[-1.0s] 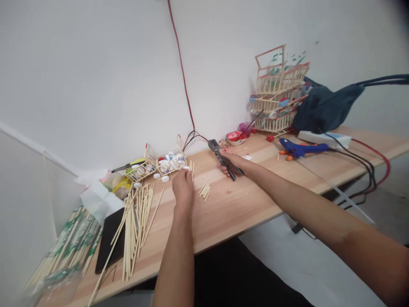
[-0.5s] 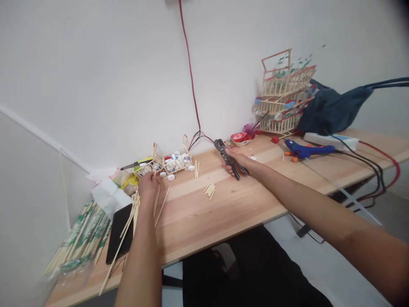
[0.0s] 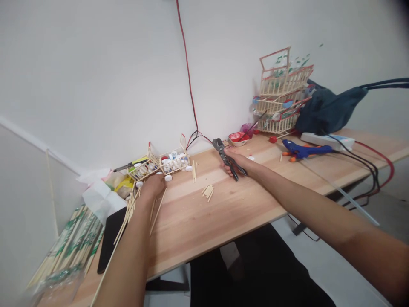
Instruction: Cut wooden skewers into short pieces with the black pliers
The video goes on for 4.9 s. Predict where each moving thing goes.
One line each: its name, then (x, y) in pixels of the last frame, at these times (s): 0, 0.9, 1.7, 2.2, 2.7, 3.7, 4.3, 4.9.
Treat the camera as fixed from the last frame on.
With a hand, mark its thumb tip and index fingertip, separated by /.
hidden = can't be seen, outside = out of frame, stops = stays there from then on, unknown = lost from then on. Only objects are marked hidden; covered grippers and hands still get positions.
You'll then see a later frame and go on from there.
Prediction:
long wooden skewer: (118, 249) (118, 249) (118, 249) (118, 249) (118, 249) (134, 237) (170, 206) (214, 170)
left hand: (162, 181)/(166, 179) (158, 185)/(164, 183) (149, 184)/(150, 185) (153, 179)/(156, 177) (141, 184)/(145, 180) (128, 253)/(132, 257) (121, 231)/(122, 233) (217, 165)/(216, 167)

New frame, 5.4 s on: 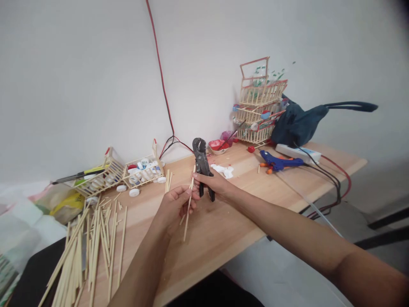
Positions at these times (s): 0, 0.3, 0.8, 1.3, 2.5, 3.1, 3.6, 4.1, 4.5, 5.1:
black pliers: (203, 166) (210, 160) (218, 155) (212, 159) (195, 171) (195, 173) (200, 169) (199, 170) stops
long wooden skewer: (189, 203) (191, 192) (195, 187) (179, 174) (181, 164) (182, 167) (192, 171) (190, 170) (189, 168) (188, 161)
short wooden stick piece: hidden hidden hidden hidden (187, 179) (188, 181) (193, 183) (193, 184) (193, 186) (188, 181)
left hand: (196, 190)/(197, 192) (195, 193)/(196, 194) (195, 195)/(198, 195) (161, 179)/(160, 179) (188, 186)/(188, 188) (195, 188)/(188, 179) (197, 191)/(193, 191) (198, 193)/(196, 193) (197, 193)/(195, 192) (193, 186)/(186, 186)
right hand: (193, 175)/(198, 183) (198, 166)/(201, 171) (205, 159)/(208, 162) (201, 164)/(205, 169) (189, 185)/(193, 186) (189, 187)/(194, 190) (192, 179)/(196, 182) (191, 183)/(196, 186) (191, 183)/(196, 187) (188, 183)/(194, 184)

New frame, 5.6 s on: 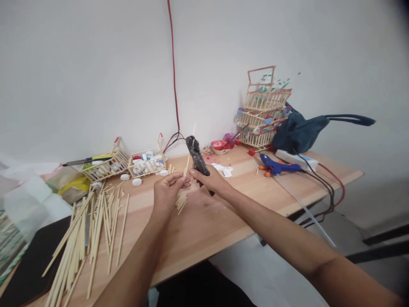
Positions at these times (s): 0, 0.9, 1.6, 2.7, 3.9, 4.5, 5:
black pliers: (198, 162) (191, 173) (190, 175) (187, 176) (186, 190) (185, 191) (192, 179)
long wooden skewer: (190, 153) (179, 143) (186, 150) (190, 158) (188, 169) (188, 170) (196, 173)
short wooden stick piece: (185, 172) (169, 166) hidden hidden hidden hidden hidden
left hand: (187, 177)/(183, 175) (168, 171)/(169, 167) (170, 174)/(173, 171) (171, 180)/(175, 178) (171, 195)/(175, 194) (171, 196)/(176, 195) (173, 199)/(175, 201)
right hand: (190, 172)/(193, 174) (185, 177)/(191, 183) (185, 177)/(190, 188) (185, 180)/(199, 193) (184, 196)/(201, 201) (182, 199)/(202, 202) (192, 184)/(208, 195)

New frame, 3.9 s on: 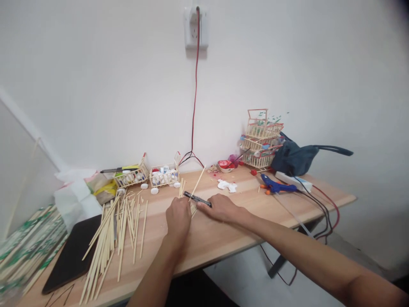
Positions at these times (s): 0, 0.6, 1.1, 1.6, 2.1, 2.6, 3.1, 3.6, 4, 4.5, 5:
black pliers: (198, 200) (198, 200) (204, 190) (217, 177) (219, 176) (218, 174) (213, 173) (215, 174) stops
long wooden skewer: (197, 182) (197, 184) (205, 187) (205, 187) (205, 187) (199, 178) (205, 185) (206, 183) stops
left hand: (186, 202)/(188, 203) (186, 204)/(189, 204) (187, 206)/(188, 209) (186, 199)/(187, 202) (203, 190)/(203, 193) (202, 187)/(199, 190) (214, 187)/(210, 191) (215, 194)/(213, 192) (216, 191)/(214, 192) stops
right hand: (197, 203)/(210, 211) (196, 205)/(211, 213) (204, 193)/(217, 205) (216, 169)/(213, 184) (215, 171)/(213, 183) (213, 173)/(211, 182) (208, 181)/(210, 185) (209, 180)/(212, 185) stops

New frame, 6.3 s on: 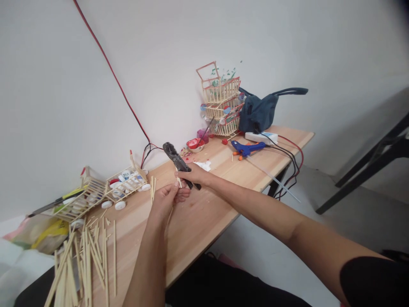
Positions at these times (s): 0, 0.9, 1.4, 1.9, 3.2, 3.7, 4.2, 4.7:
black pliers: (180, 164) (178, 163) (169, 190) (169, 195) (174, 197) (173, 199) (176, 200) (178, 200)
long wooden skewer: (178, 177) (152, 163) (147, 171) (163, 171) (167, 178) (169, 180) (173, 176) (174, 177)
short wooden stick piece: (180, 182) (148, 181) (140, 195) (149, 200) (152, 206) (153, 209) (156, 207) (158, 208)
left hand: (181, 181)/(186, 187) (155, 185)/(156, 190) (141, 200)/(147, 205) (150, 203)/(155, 211) (157, 210)/(157, 214) (157, 211)/(161, 208) (159, 211)/(164, 209) (162, 210)/(165, 212)
right hand: (176, 175)/(182, 179) (173, 172)/(183, 177) (159, 203)/(184, 202) (156, 203)/(182, 204) (164, 204)/(185, 207) (165, 208)/(185, 210) (171, 204)/(185, 213) (172, 206)/(187, 213)

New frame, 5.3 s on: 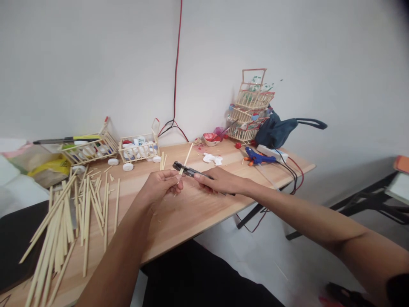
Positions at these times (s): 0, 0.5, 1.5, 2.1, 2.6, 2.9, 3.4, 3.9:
black pliers: (197, 175) (194, 173) (188, 172) (189, 175) (202, 152) (197, 151) (201, 150) (203, 148)
long wooden skewer: (187, 159) (188, 159) (183, 160) (180, 155) (177, 151) (177, 151) (177, 151) hidden
left hand: (185, 178)/(182, 183) (185, 178)/(182, 182) (182, 178)/(180, 180) (183, 184)/(181, 184) (170, 178)/(170, 182) (170, 178)/(169, 185) (173, 156)/(169, 163) unknown
right hand: (194, 175)/(208, 191) (195, 175)/(207, 190) (190, 177)/(204, 188) (191, 179)/(206, 189) (201, 144)/(200, 163) (200, 140)/(194, 158) (206, 138)/(196, 153) (206, 136)/(197, 152)

